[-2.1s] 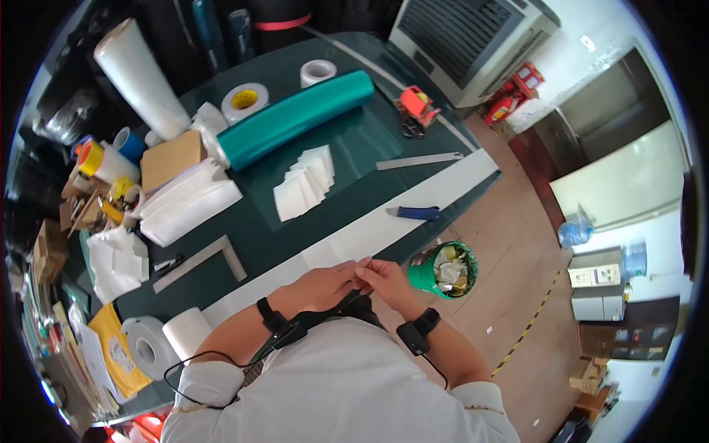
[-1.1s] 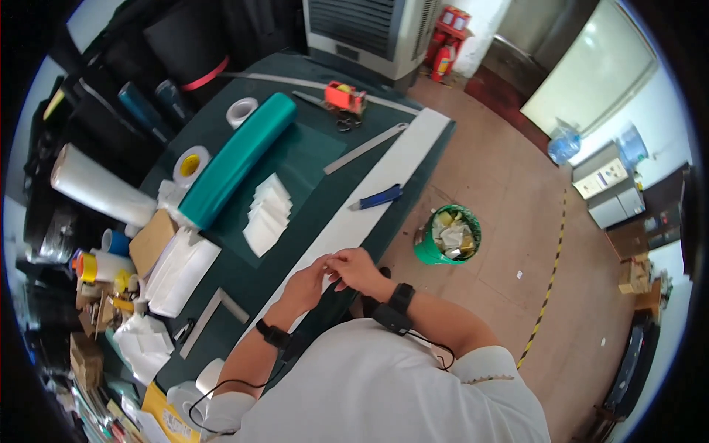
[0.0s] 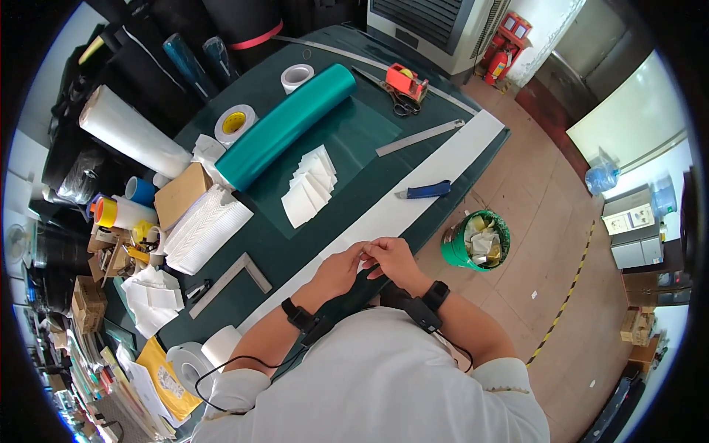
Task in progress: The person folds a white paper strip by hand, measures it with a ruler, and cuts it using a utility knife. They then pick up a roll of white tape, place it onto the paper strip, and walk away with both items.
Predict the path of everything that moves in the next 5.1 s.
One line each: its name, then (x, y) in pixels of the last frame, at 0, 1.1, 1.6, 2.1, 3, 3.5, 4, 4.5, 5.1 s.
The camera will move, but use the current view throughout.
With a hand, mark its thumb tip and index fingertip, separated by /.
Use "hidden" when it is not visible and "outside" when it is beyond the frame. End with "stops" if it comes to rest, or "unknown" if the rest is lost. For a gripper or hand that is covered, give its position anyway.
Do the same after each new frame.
small white paper patch: hidden (356, 264) (353, 267) (353, 270) (364, 246) (343, 273) (328, 283) stops
left hand: (358, 257)/(366, 243) (345, 259)/(361, 240) (353, 253)/(353, 251) (347, 251)/(349, 255) (271, 203)/(273, 205) (317, 262)/(323, 267) (312, 270)/(307, 273) (313, 268)/(306, 269) (315, 265)/(308, 266)
right hand: (367, 245)/(362, 251) (366, 247)/(362, 252) (360, 251)/(356, 252) (367, 258)/(360, 250) (393, 252)/(393, 247) (367, 273)/(367, 272) (344, 288)/(349, 289) stops

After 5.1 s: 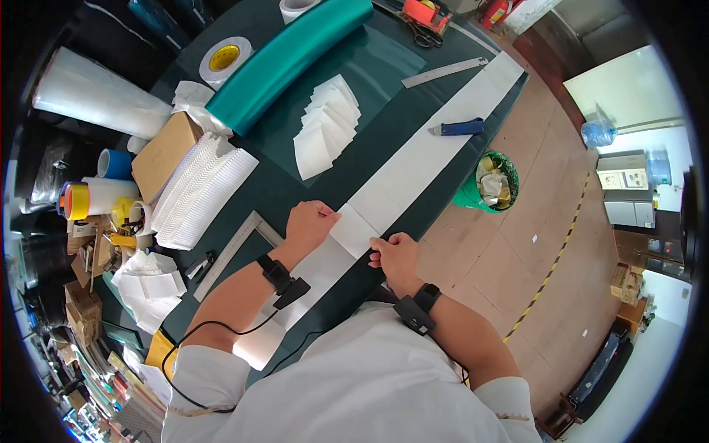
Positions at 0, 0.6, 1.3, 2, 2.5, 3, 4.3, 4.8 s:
left hand: (339, 215)/(329, 217) (339, 216)/(330, 217) (339, 215)/(329, 217) (338, 216)/(330, 217) (339, 215)/(330, 217) (348, 215)/(328, 213) (365, 282)/(379, 234) (393, 251)/(375, 210)
right hand: (374, 239)/(384, 244) (375, 239)/(386, 244) (374, 239)/(386, 244) (375, 239)/(386, 245) (375, 239)/(386, 244) (375, 238)/(387, 244) (391, 231)/(394, 237) (446, 159)/(448, 147)

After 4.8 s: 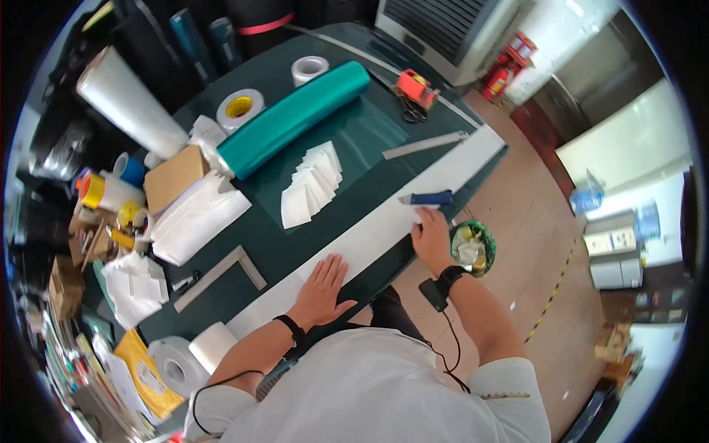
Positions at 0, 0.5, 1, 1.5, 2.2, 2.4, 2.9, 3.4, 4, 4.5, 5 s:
white paper roll with trailing strip: (214, 347) (214, 347) (217, 352) (213, 354) (232, 366) (240, 364) (262, 342) (313, 299) (383, 240) (436, 197) (442, 190)
blue utility knife: (428, 198) (390, 177) (393, 129) (408, 130) stops
left hand: (355, 302)/(345, 264) (361, 293)/(341, 262) (236, 367)/(243, 366) (211, 356)/(208, 347) (286, 344)/(266, 343) (285, 361)/(252, 361) (283, 347)/(244, 305) (323, 317)/(292, 267) (372, 277)/(333, 228) (410, 242)/(388, 188) (416, 236)/(392, 187)
right hand: (416, 227)/(418, 217) (402, 183)/(395, 169) (395, 133)/(391, 120) (336, 239)/(323, 228) (260, 356)/(211, 330) (277, 346)/(222, 322) (312, 323)/(258, 289) (367, 272)/(349, 210) (419, 234)/(425, 187) (454, 176)/(458, 157) (449, 193)/(443, 178)

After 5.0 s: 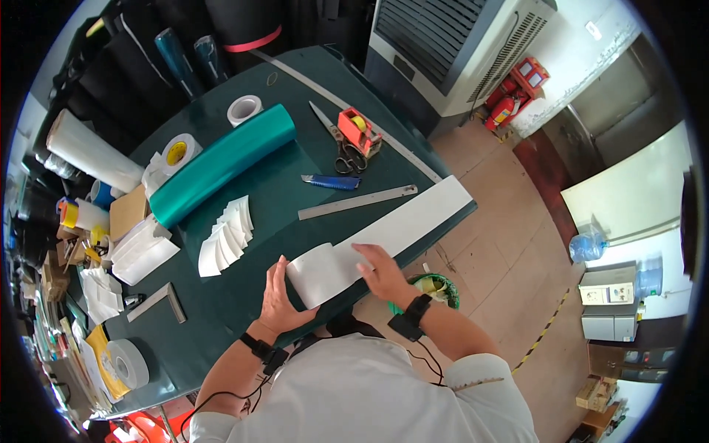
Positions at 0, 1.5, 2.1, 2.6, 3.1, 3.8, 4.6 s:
white paper roll with trailing strip: (318, 276) (337, 275) (381, 247) (289, 291) (266, 311) (325, 285) (309, 290)
left hand: (315, 305)/(283, 256) (342, 295)/(327, 233) (370, 241)/(370, 240) (292, 272)/(285, 279) (267, 289)/(266, 284) (319, 277)/(324, 268) (308, 282)/(303, 274)
right hand: (364, 263)/(362, 243) (389, 276)/(391, 262) (427, 297)/(430, 287) (406, 278)/(409, 268) (401, 282)/(403, 272) (415, 300)/(417, 289) (382, 290)/(383, 278)

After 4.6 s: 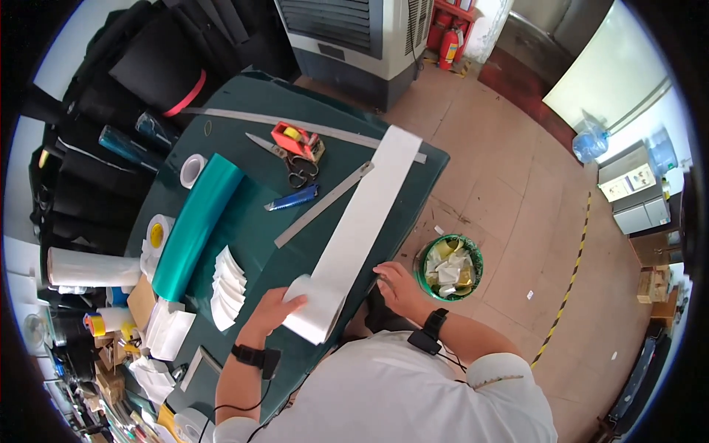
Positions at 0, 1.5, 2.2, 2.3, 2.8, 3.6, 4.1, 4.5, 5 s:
white paper roll with trailing strip: (312, 309) (290, 328) (322, 305) (323, 305) (313, 339) outside outside (476, 442) outside
left hand: (306, 303)/(302, 296) (294, 303)/(286, 308) (316, 302)/(322, 289) (317, 305)/(323, 293) (297, 331)/(304, 323) outside outside outside/(484, 442) outside
right hand: (380, 283)/(377, 270) (405, 252)/(402, 250) (402, 237)/(399, 248) (397, 239)/(396, 250) (336, 237)/(341, 241) (370, 438)/(364, 436) (364, 376)/(359, 370) outside outside

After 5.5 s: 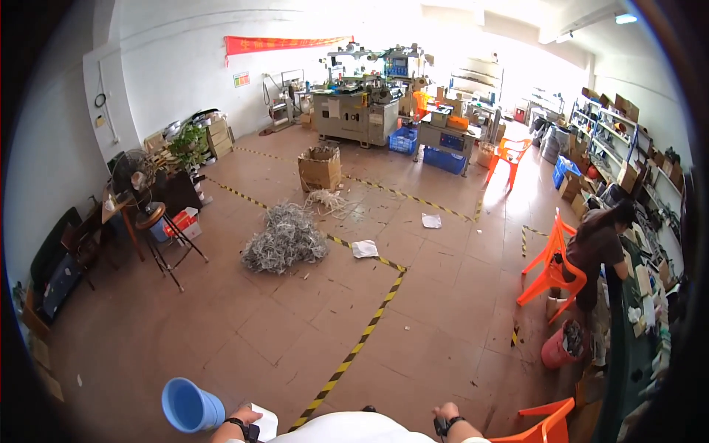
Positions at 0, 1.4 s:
white paper roll with trailing strip: (264, 423) (343, 220)
left hand: (261, 414)/(253, 411) (343, 217)/(341, 222)
right hand: (429, 410)/(436, 412) (419, 180)/(420, 184)

